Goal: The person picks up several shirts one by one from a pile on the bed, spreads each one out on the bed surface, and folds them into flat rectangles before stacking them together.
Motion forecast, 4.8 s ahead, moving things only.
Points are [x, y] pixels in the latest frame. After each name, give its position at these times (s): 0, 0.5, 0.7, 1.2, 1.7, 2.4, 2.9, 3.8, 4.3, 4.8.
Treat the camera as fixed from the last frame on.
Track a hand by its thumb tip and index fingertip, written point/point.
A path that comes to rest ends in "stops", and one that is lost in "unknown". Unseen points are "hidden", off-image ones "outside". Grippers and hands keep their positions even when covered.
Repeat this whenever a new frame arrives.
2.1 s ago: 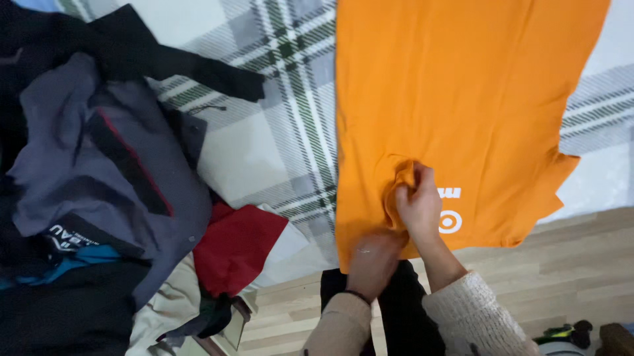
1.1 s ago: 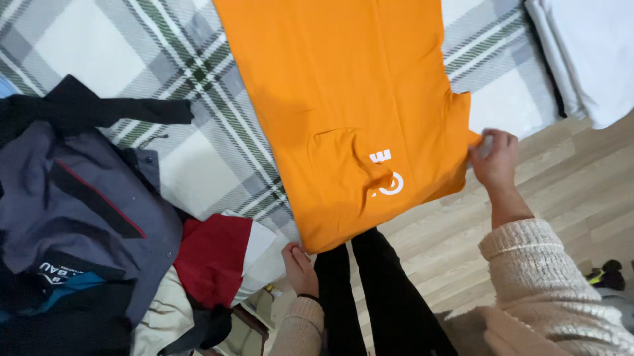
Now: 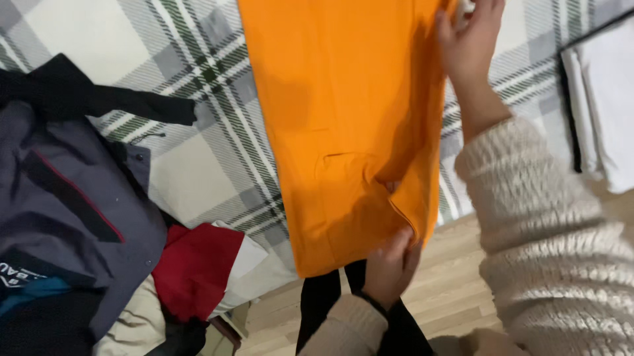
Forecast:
orange printed T-shirt: [352, 119] [341, 105] [332, 104] [342, 105] [340, 124] [336, 146] [343, 141] [345, 123] [416, 278] outside
left hand: [420, 244]/[416, 242] [373, 261]/[371, 273] [337, 242]/[341, 249] [338, 222]/[338, 205] [310, 234]/[298, 216] [310, 257]/[313, 246] [299, 173]/[302, 163] [292, 187]/[274, 183] [305, 258]/[311, 249] outside
right hand: [446, 9]/outside outside outside [388, 185]/[382, 164] [403, 251]/[385, 236] [398, 241]/[387, 224] [399, 177]/[401, 189] [398, 175]/[415, 171] [451, 273]/[443, 278] outside

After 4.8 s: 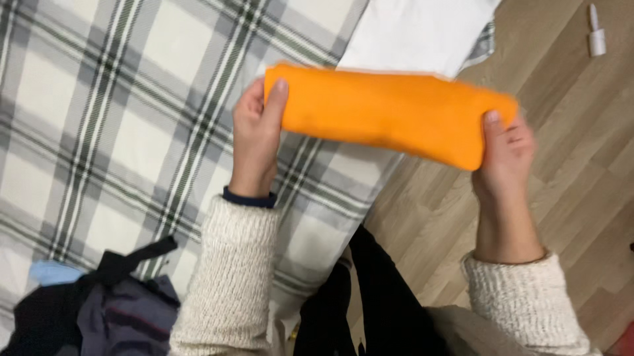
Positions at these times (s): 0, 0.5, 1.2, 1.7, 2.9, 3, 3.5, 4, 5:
orange printed T-shirt: [388, 111] outside outside [353, 165] stops
left hand: [282, 82]/[292, 74] [344, 57]/[337, 56] [375, 94]/[368, 67] [317, 216]/[324, 213] outside outside outside outside outside
right hand: [494, 114]/[486, 111] [440, 104]/[439, 101] [404, 111]/[411, 86] [410, 173]/[404, 155] [223, 348]/[224, 347] [219, 354]/[219, 351] outside outside outside

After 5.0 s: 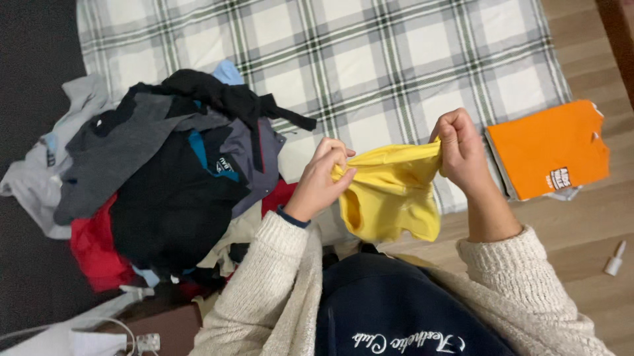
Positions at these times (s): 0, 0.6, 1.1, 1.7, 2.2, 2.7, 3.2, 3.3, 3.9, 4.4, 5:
yellow T-shirt: [390, 188] [453, 166] [416, 196] [447, 170] [456, 176] [448, 179] [418, 166] [416, 164] [399, 143] [406, 163] [422, 143]
left hand: [355, 171]/[341, 172] [384, 159]/[393, 154] [448, 179]/[457, 177] [357, 163]/[366, 150] [362, 186]/[356, 179] [362, 192]/[352, 191] [340, 171]/[315, 165] [337, 161]/[312, 159] [301, 102]/[301, 98] [264, 154]/[286, 148] [305, 102]/[324, 88]
right hand: [445, 122]/[438, 133] [542, 136]/[536, 144] [448, 186]/[452, 178] [523, 145]/[543, 156] [555, 147]/[578, 149] [540, 157]/[565, 163] [563, 146]/[567, 143] [569, 146]/[570, 142] [570, 125]/[556, 123] [551, 165]/[547, 171] [556, 128]/[552, 120]

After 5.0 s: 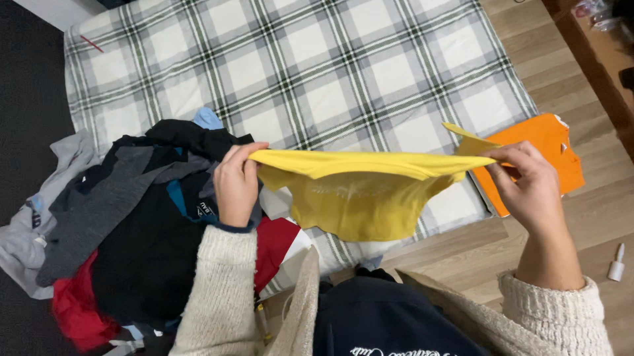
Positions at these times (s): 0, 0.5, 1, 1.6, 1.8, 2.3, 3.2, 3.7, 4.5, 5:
yellow T-shirt: [365, 188] [372, 119] [393, 81] [370, 161] [372, 176] [371, 171] [369, 156] [367, 148] [365, 152] [359, 163]
left hand: [248, 161]/[265, 146] [266, 47]/[273, 39] [292, 112]/[304, 106] [318, 234]/[321, 228] [321, 251]/[322, 247] [309, 210]/[308, 208] [303, 105]/[304, 108] [308, 117]/[300, 109] [311, 214]/[305, 218] [337, 249]/[334, 243]
right hand: [489, 162]/[484, 155] [511, 39]/[514, 47] [519, 109]/[509, 99] [431, 227]/[430, 225] [429, 245]/[428, 243] [433, 210]/[432, 207] unknown

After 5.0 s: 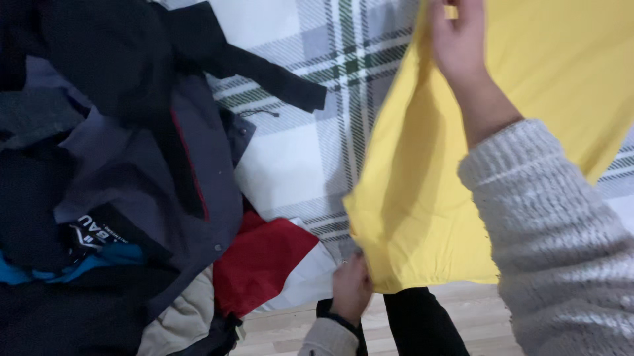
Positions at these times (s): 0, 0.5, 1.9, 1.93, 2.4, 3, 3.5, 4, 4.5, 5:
yellow T-shirt: [475, 129] [497, 147] [503, 142] [502, 142] [511, 146] [489, 143] [490, 141] [475, 158] [468, 163] [473, 174]
left hand: [375, 271]/[372, 260] [433, 267]/[439, 249] [553, 264]/[533, 244] [545, 259]/[533, 245] [571, 275]/[555, 274] [452, 251]/[452, 258] [451, 258]/[442, 247] [392, 263]/[396, 251] [489, 230]/[464, 215] [446, 198]/[440, 190]

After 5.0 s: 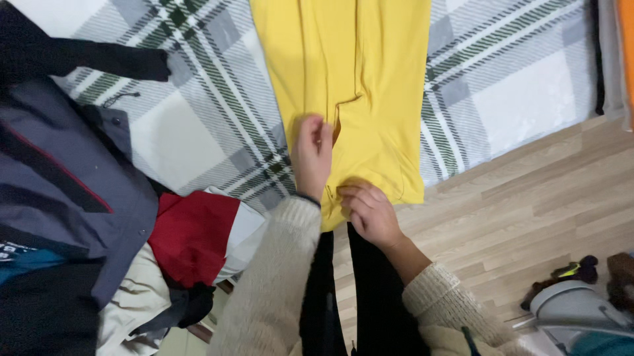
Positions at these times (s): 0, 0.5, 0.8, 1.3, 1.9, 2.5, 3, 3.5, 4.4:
yellow T-shirt: [349, 89] [351, 95] [355, 96] [355, 98] [352, 103] [358, 108] [358, 110] [356, 107] [349, 113]
left hand: [327, 123]/[323, 117] [344, 204]/[341, 199] [353, 200]/[340, 186] [358, 173]/[360, 163] [395, 185]/[394, 180] [369, 181]/[366, 181] [370, 187]/[365, 186] [380, 169]/[385, 162] [301, 184]/[322, 177]
right hand: [347, 205]/[339, 201] [337, 181]/[335, 168] [423, 155]/[420, 152] [438, 154]/[436, 151] [448, 154]/[447, 152] [481, 148]/[482, 145] [481, 144]/[482, 145] [480, 144]/[479, 142] [404, 188]/[384, 180]

